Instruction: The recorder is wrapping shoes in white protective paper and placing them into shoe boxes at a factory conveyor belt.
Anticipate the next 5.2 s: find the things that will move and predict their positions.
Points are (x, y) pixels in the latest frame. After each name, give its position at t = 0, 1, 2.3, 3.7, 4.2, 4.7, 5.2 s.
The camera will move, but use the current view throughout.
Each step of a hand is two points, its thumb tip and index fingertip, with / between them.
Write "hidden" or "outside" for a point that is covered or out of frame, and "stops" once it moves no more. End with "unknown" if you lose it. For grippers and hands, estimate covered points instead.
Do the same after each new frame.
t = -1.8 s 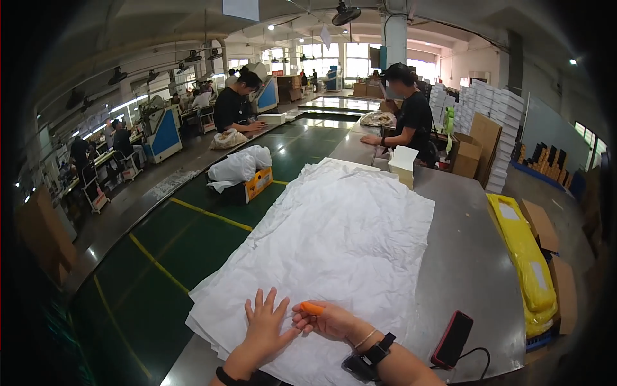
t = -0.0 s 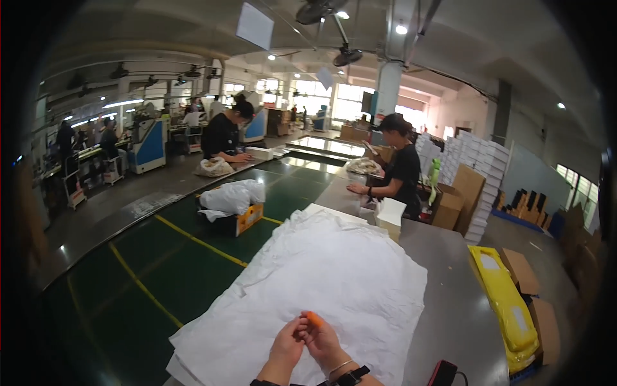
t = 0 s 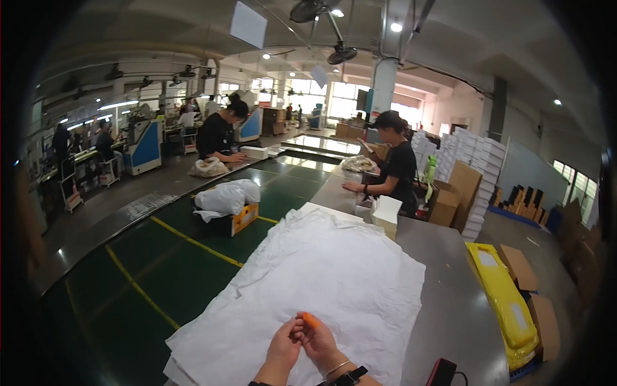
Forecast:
left hand: (293, 318)/(301, 320) (302, 320)/(305, 321) (308, 305)/(324, 317) (299, 312)/(316, 323) stops
right hand: (309, 315)/(300, 315) (308, 321)/(297, 321) (314, 312)/(303, 315) (307, 321)/(300, 328) (302, 322)/(295, 326) (304, 322)/(299, 327) (307, 321)/(300, 328)

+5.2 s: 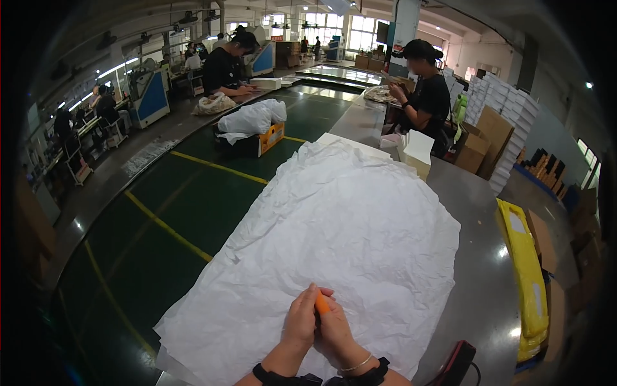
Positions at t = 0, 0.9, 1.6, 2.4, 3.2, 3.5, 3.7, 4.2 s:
left hand: (309, 284)/(330, 294) (315, 285)/(335, 298) (318, 286)/(335, 293) (327, 292)/(333, 294) stops
right hand: (318, 295)/(309, 304) (322, 291)/(314, 304) (329, 289)/(326, 312) (340, 285)/(324, 307) (343, 284)/(318, 307) (342, 285)/(312, 301) (343, 285)/(314, 301) (340, 285)/(308, 292)

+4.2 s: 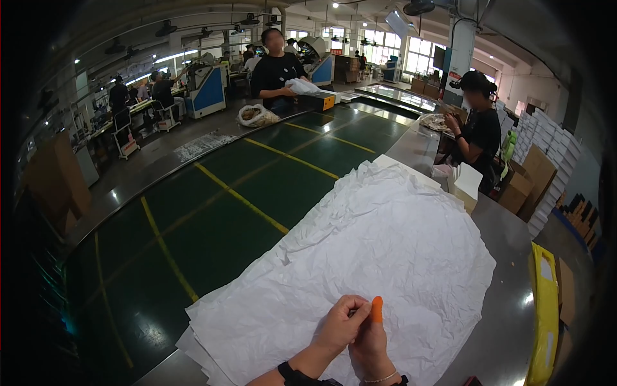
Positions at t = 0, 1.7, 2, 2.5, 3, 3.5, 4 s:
left hand: (368, 304)/(368, 306) (365, 299)/(370, 306) (365, 299)/(371, 306) (367, 299)/(372, 306) (325, 283)/(346, 288) (329, 283)/(350, 287) (353, 290)/(361, 287)
right hand: (382, 301)/(349, 303) (383, 300)/(354, 309) (381, 300)/(353, 310) (380, 299)/(354, 309) (556, 273)/(531, 229) (463, 214)/(421, 198) (366, 287)/(352, 293)

